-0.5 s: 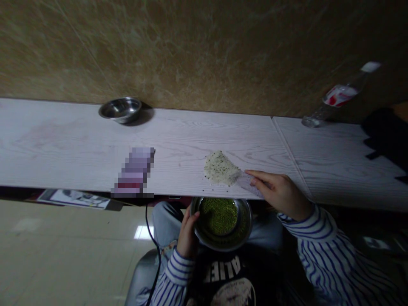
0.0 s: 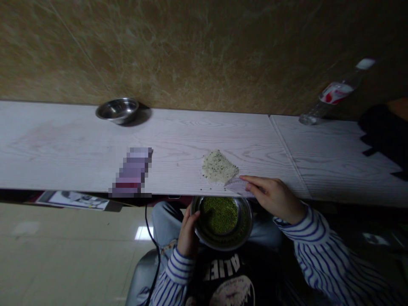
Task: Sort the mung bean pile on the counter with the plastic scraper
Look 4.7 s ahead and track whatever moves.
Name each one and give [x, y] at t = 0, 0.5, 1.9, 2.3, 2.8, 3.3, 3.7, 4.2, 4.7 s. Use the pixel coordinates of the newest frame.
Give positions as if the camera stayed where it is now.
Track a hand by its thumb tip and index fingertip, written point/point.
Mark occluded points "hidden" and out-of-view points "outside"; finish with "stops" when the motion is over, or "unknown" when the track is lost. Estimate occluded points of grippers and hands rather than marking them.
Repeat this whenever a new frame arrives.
clear plastic scraper: [238, 185] [228, 187] [225, 177] [230, 173] [223, 174] [219, 179] [220, 176] [213, 176] [217, 180]
steel bowl of mung beans: [222, 222] [223, 222] [213, 220] stops
left hand: [198, 210]/[198, 199] [198, 209]/[199, 199] [189, 209]/[190, 198] stops
right hand: [249, 184]/[238, 178] [239, 187]/[227, 181] [230, 177]/[221, 170] [235, 171]/[227, 165] [229, 173]/[220, 167] [228, 177]/[217, 171] [227, 175]/[218, 168] [222, 173]/[211, 167] [227, 178]/[217, 173]

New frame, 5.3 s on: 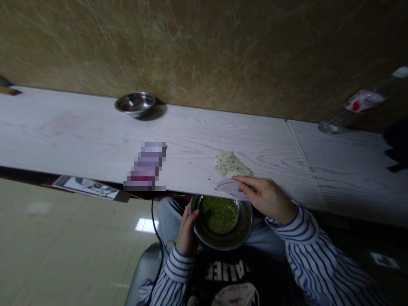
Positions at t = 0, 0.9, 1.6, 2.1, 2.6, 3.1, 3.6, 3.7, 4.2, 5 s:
clear plastic scraper: [229, 185] [232, 188] [228, 187] [223, 180] [225, 176] [230, 171] [219, 179] [221, 179] [220, 191] [231, 172]
steel bowl of mung beans: [221, 222] [223, 222] [221, 222] [219, 221] [218, 220] [218, 220] [212, 219] [212, 220] [215, 220] [215, 219]
left hand: [198, 208]/[198, 196] [198, 209]/[199, 198] [197, 209]/[198, 198] [196, 208]/[197, 196] [195, 208]/[196, 196] [195, 207]/[196, 196] [189, 207]/[190, 195] [189, 207]/[190, 196] [191, 206]/[193, 195] [191, 205]/[193, 196]
right hand: [241, 184]/[229, 178] [242, 188]/[231, 182] [239, 186]/[229, 181] [232, 178]/[223, 172] [234, 175]/[225, 169] [237, 169]/[229, 161] [228, 174]/[216, 171] [229, 174]/[217, 171] [230, 185]/[218, 181] [239, 173]/[232, 165]

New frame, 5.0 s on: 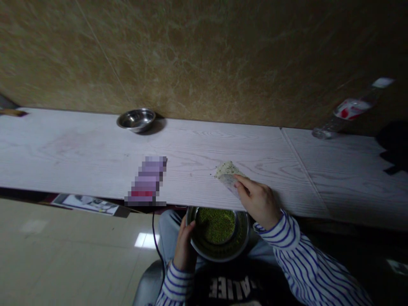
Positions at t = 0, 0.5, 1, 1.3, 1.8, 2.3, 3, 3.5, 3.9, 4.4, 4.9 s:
clear plastic scraper: [231, 183] [247, 152] [232, 164] [229, 166] [226, 171] [224, 176] [255, 198] [245, 184] [250, 184] [241, 187] [244, 179]
steel bowl of mung beans: [218, 232] [222, 235] [222, 234] [223, 235] [223, 236] [225, 237] stops
pile of rice and mung beans: [229, 174] [233, 178] [233, 179] [233, 179] [230, 181] [229, 183] [230, 182] [225, 181] stops
left hand: [193, 219]/[195, 209] [197, 219]/[199, 209] [198, 218]/[199, 208] [198, 220]/[200, 208] [199, 221]/[200, 209] [201, 221]/[201, 209] stops
right hand: [239, 183]/[231, 176] [249, 151]/[244, 146] [235, 161]/[230, 158] [233, 163]/[227, 160] [230, 168]/[223, 165] [229, 174]/[221, 171] [262, 195]/[253, 192] [248, 178]/[241, 177] [255, 180]/[246, 177] [247, 182]/[237, 181] [252, 176]/[244, 172]

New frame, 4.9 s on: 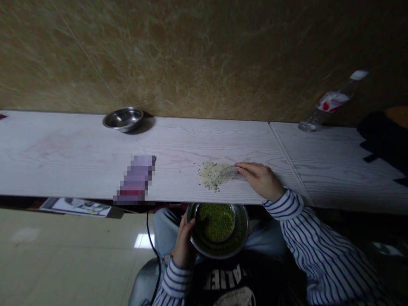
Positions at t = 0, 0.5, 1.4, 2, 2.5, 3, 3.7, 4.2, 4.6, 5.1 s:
clear plastic scraper: [232, 173] [234, 182] [233, 186] [234, 189] [235, 184] [235, 192] [234, 190] stops
right hand: [240, 169]/[232, 166] [243, 180]/[235, 177] [239, 183]/[231, 181] [244, 186]/[235, 183] [243, 182]/[234, 178] [245, 189]/[237, 185] [243, 188]/[236, 183] [241, 185]/[233, 180] [242, 188]/[235, 184] [241, 188]/[234, 184]

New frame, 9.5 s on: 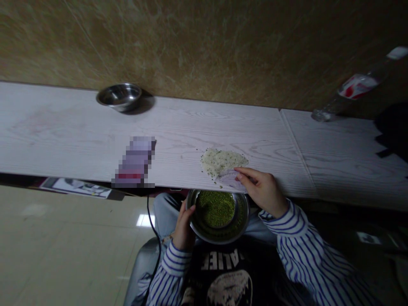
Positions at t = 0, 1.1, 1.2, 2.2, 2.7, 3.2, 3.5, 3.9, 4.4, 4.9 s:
clear plastic scraper: [231, 178] [233, 177] [234, 178] [229, 177] [231, 175] [231, 171] [236, 172] [225, 172] stops
right hand: [240, 175]/[232, 169] [243, 173]/[235, 168] [242, 174]/[235, 169] [237, 173]/[230, 169] [238, 172]/[231, 167] [239, 168]/[233, 163] [243, 167]/[236, 162] [234, 169]/[225, 165] stops

